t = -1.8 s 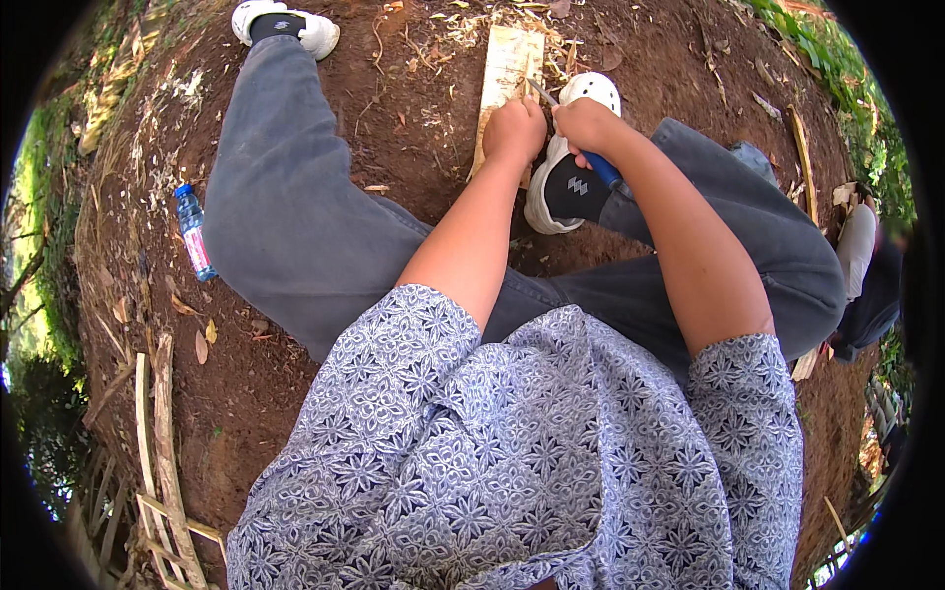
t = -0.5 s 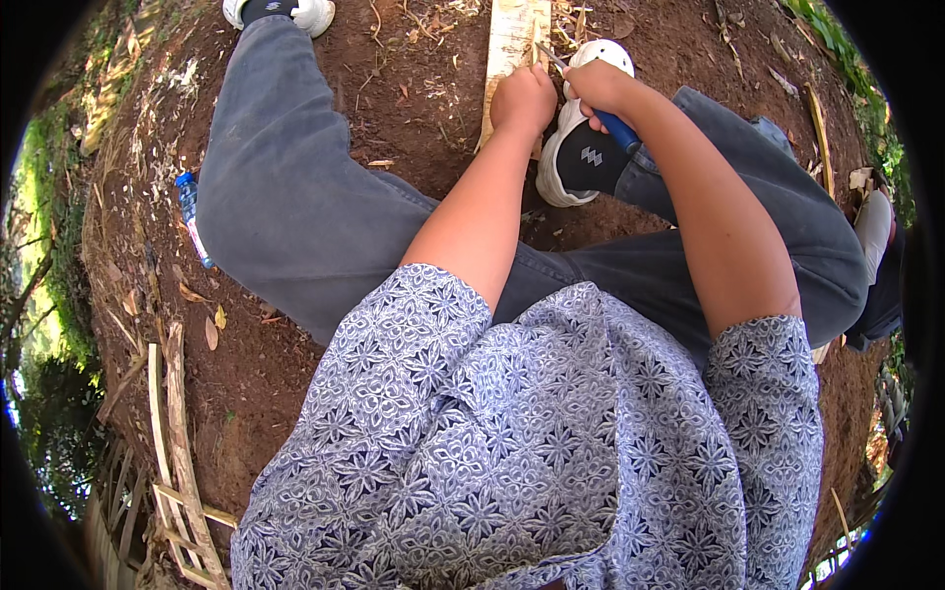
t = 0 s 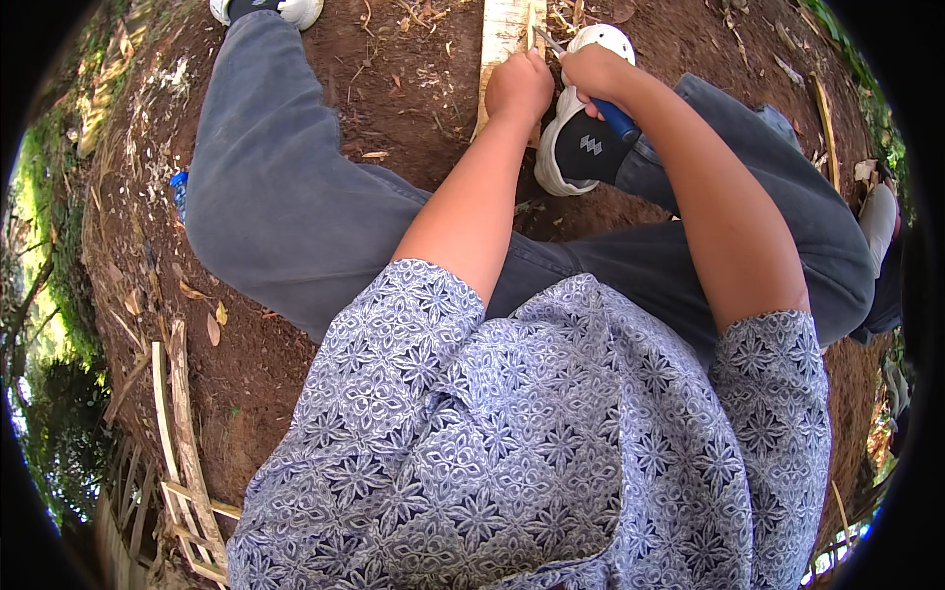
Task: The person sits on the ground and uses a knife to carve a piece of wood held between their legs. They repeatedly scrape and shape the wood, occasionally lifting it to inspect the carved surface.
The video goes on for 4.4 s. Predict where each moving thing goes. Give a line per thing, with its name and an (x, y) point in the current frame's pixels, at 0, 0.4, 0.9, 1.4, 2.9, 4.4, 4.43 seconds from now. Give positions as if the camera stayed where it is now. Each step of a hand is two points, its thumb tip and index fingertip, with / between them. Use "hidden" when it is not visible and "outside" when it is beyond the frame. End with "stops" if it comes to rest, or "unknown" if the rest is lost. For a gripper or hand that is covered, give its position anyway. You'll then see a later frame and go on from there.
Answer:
knife with a blue handle: (582, 80) (572, 66) (581, 81) (569, 75) (569, 59) (562, 51) (565, 50)
right hand: (560, 57)/(570, 84) (557, 49)/(563, 76) (557, 54)/(568, 83) (548, 55)/(563, 86) (549, 54)/(558, 73) (550, 44)/(555, 64) (550, 39)/(554, 61)

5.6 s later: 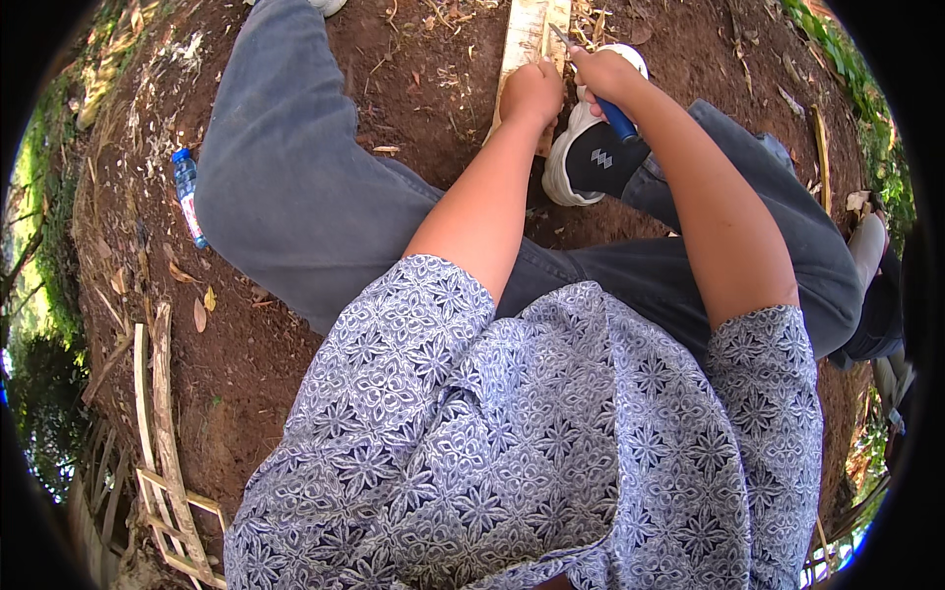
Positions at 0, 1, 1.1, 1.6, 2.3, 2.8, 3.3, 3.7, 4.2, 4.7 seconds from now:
knife with a blue handle: (591, 78) (596, 82) (595, 82) (581, 60) (598, 68) (607, 54) hidden hidden hidden hidden
carved wooden stick: (542, 53) (543, 53) (541, 52) (545, 53) (546, 54) (546, 52) outside hidden hidden hidden
left hand: (545, 62)/(552, 97) (544, 60)/(556, 96) (543, 61)/(554, 97) (549, 60)/(554, 93) (552, 61)/(547, 81) (549, 62)/(558, 93) outside/(705, 65) (890, 173)/(830, 176) unknown
right hand: (571, 50)/(580, 86) (573, 51)/(588, 84) (571, 52)/(589, 85) (552, 33)/(572, 68) (572, 46)/(589, 80) (582, 26)/(594, 55) unknown

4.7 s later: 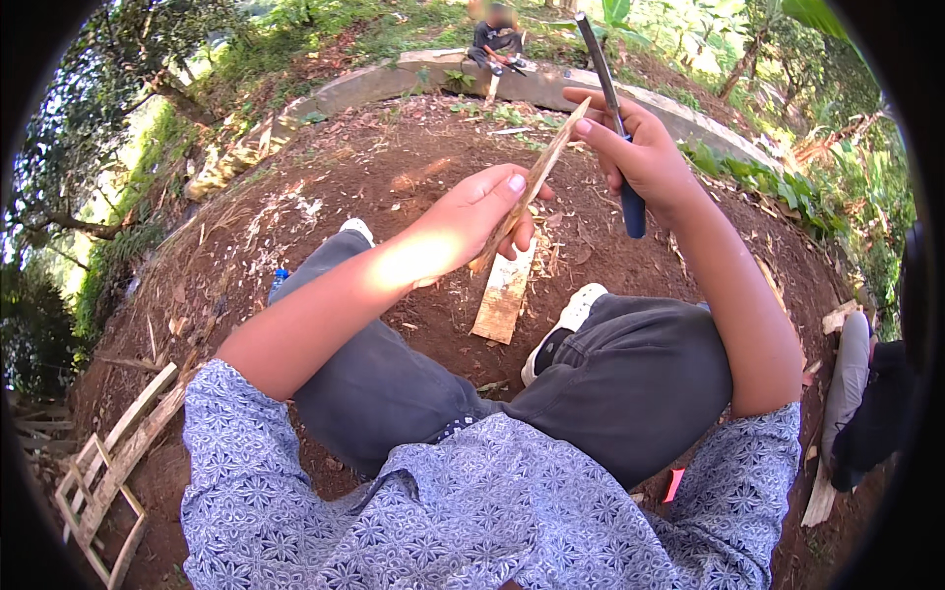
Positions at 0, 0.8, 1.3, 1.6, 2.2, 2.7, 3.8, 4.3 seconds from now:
knife with a blue handle: (619, 122) (553, 167) (550, 181) (552, 187) (562, 189) (562, 189) (621, 222) (572, 216)
carved wooden stick: (534, 180) (433, 121) (430, 127) (448, 125) (446, 134) (460, 143) (494, 207) (502, 287)
left hand: (526, 174)/(548, 199) (479, 143)/(461, 131) (474, 155)/(453, 134) (481, 167)/(463, 138) (473, 153)/(466, 149) (470, 155)/(478, 149) (475, 223)/(488, 206) (504, 294)/(511, 303)
right hand: (579, 127)/(569, 103) (553, 181)/(548, 173) (556, 194)/(548, 186) (560, 200)/(552, 190) (573, 207)/(566, 201) (573, 207)/(567, 202) (607, 211)/(590, 187) (547, 198)/(531, 188)

